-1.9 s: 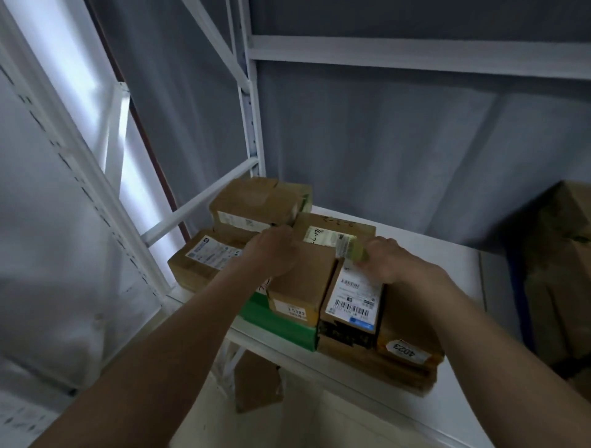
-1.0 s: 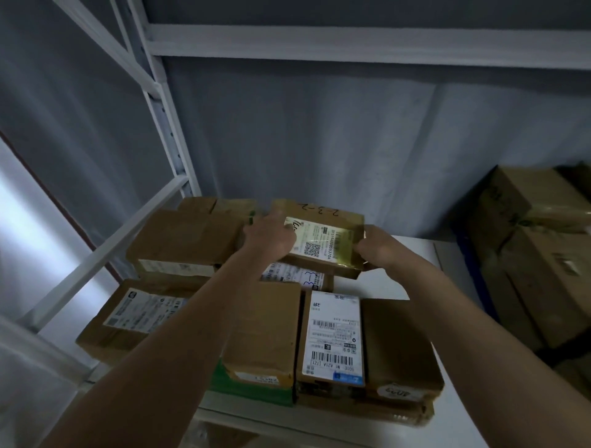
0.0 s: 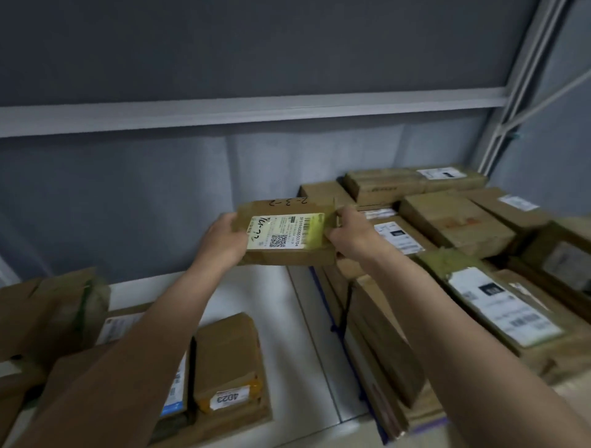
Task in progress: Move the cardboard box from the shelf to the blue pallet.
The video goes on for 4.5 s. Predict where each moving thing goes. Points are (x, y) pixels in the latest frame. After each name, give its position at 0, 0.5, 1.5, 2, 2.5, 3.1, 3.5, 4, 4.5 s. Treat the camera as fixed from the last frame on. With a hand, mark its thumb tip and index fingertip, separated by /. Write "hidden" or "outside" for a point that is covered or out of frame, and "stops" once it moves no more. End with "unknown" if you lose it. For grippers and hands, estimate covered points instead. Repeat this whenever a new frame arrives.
cardboard box with yellow-green label: (286, 232) (420, 227) (541, 293) (533, 302) (540, 299) (535, 298) stops
left hand: (242, 230)/(247, 216) (374, 212)/(375, 190) (505, 265)/(501, 245) (507, 279)/(516, 256) (492, 254)/(500, 235) (371, 251)/(368, 235) (290, 295)/(274, 266) (185, 382)/(169, 347) (86, 361)/(90, 358)
right hand: (328, 229)/(334, 217) (473, 235)/(476, 223) (577, 316)/outside (568, 336)/(584, 335) (555, 303)/(554, 272) (457, 252)/(439, 216) (344, 282)/(321, 239) (250, 349)/(224, 305) (182, 337)/(165, 312)

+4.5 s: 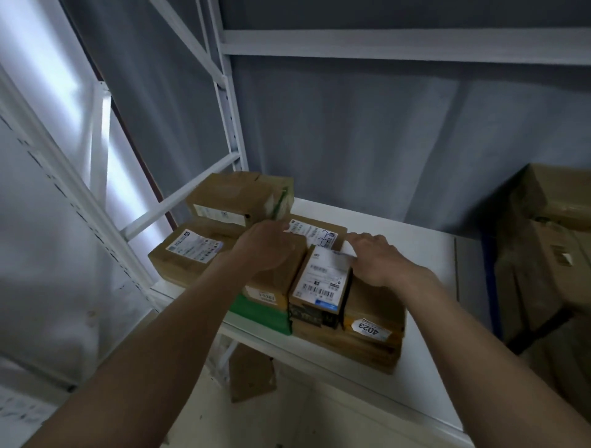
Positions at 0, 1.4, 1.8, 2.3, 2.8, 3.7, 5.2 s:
cardboard box with white label marked 3-3-2 in blue: (316, 235) (322, 220) (362, 202) (458, 188) outside outside outside
left hand: (288, 239)/(287, 238) (309, 201)/(303, 198) (334, 194)/(338, 192) (434, 205)/(431, 171) (574, 231)/(564, 157) outside outside
right hand: (352, 258)/(344, 232) (350, 213)/(345, 216) (405, 199)/(406, 194) (520, 197)/(508, 196) outside outside outside

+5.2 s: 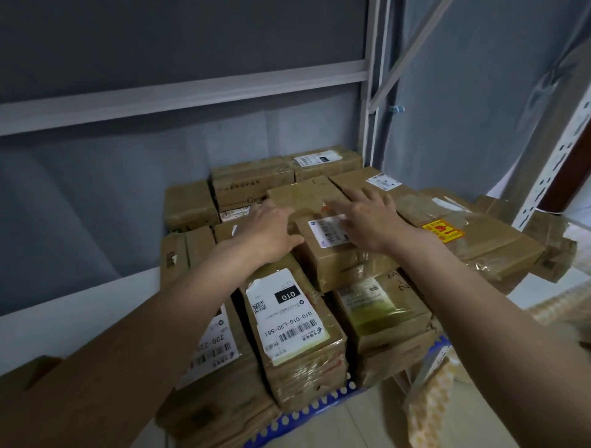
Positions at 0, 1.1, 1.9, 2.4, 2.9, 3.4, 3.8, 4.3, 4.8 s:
cardboard box with white label marked 3-3-2 in blue: (342, 244) hidden hidden hidden hidden hidden (354, 237) stops
plain cardboard box with orange tape: outside outside outside outside outside outside (82, 273) (266, 235) (391, 253)
left hand: (305, 236)/(296, 206) outside outside outside outside outside (17, 343)/outside (243, 288)/(209, 218) (389, 307)/(340, 222)
right hand: (340, 228)/(323, 198) outside outside outside outside outside (65, 253)/(83, 242) (286, 202)/(292, 198) (415, 225)/(418, 218)

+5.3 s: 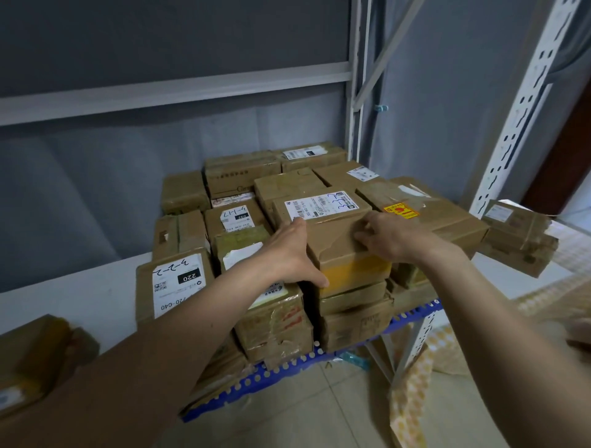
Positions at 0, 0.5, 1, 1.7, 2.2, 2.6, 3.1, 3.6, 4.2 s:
black-sided box with white and blue label: outside outside outside outside outside outside outside outside (180, 202)
left hand: (332, 283)/(305, 224) (328, 284)/(309, 241) (188, 244)/(192, 222) outside outside outside outside outside (157, 228)/(149, 177)
right hand: (354, 230)/(363, 223) (350, 237)/(360, 223) (249, 233)/(237, 205) outside outside outside outside outside (176, 208)/(176, 171)

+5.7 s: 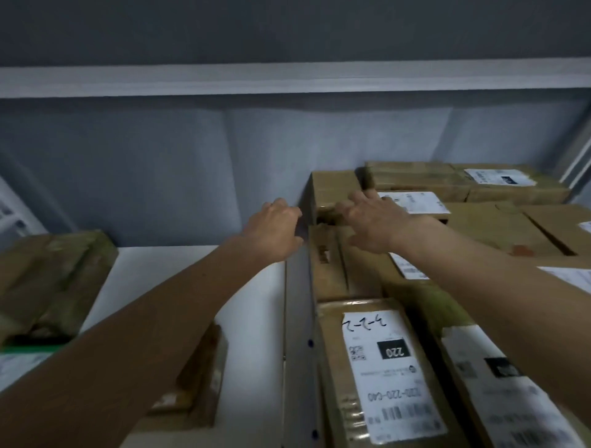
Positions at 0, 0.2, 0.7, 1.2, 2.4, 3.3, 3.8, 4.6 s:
small orange-taped box with 4023 sticker: (185, 379) (185, 379) (185, 379) (178, 352) (211, 283) (425, 236) (421, 258) (380, 264)
left hand: (300, 233)/(298, 211) (243, 247)/(239, 222) (150, 315)/(146, 280) (165, 397)/(147, 328) (187, 336)/(174, 271) (416, 258)/(390, 202) (422, 271)/(395, 229) (311, 252)/(299, 220)
right hand: (347, 232)/(339, 205) (287, 245)/(278, 215) (191, 304)/(180, 267) (210, 344)/(188, 307) (232, 300)/(239, 262) (455, 260)/(459, 224) (449, 277)/(454, 261) (347, 252)/(336, 210)

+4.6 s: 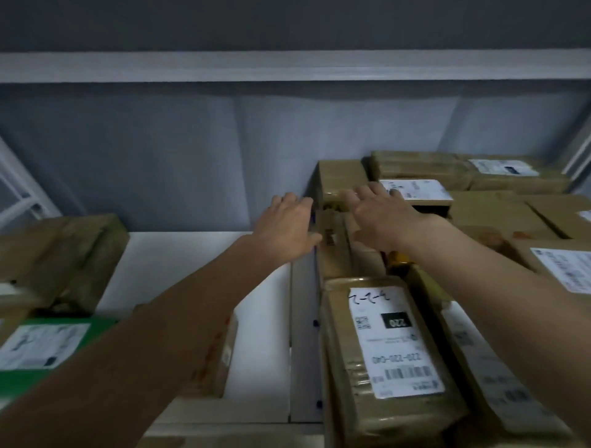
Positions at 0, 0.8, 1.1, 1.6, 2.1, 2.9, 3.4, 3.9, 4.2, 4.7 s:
flat cardboard box with red print: (208, 360) (208, 360) (205, 344) (214, 340) (232, 304) (281, 220) (373, 181) (516, 146) (509, 178) (502, 201)
left hand: (321, 232)/(309, 202) (130, 300)/(121, 270) (145, 347)/(137, 314) (168, 348)/(148, 315) (179, 308)/(167, 285) (222, 207)/(215, 204) (336, 172)/(332, 170) (522, 140)/(516, 135) (529, 169)/(529, 166) (521, 189)/(507, 190)
right hand: (354, 232)/(345, 194) (176, 295)/(171, 241) (183, 329)/(191, 280) (197, 332)/(232, 305) (215, 298)/(221, 304) (284, 204)/(302, 206) (422, 156)/(421, 165) outside outside outside

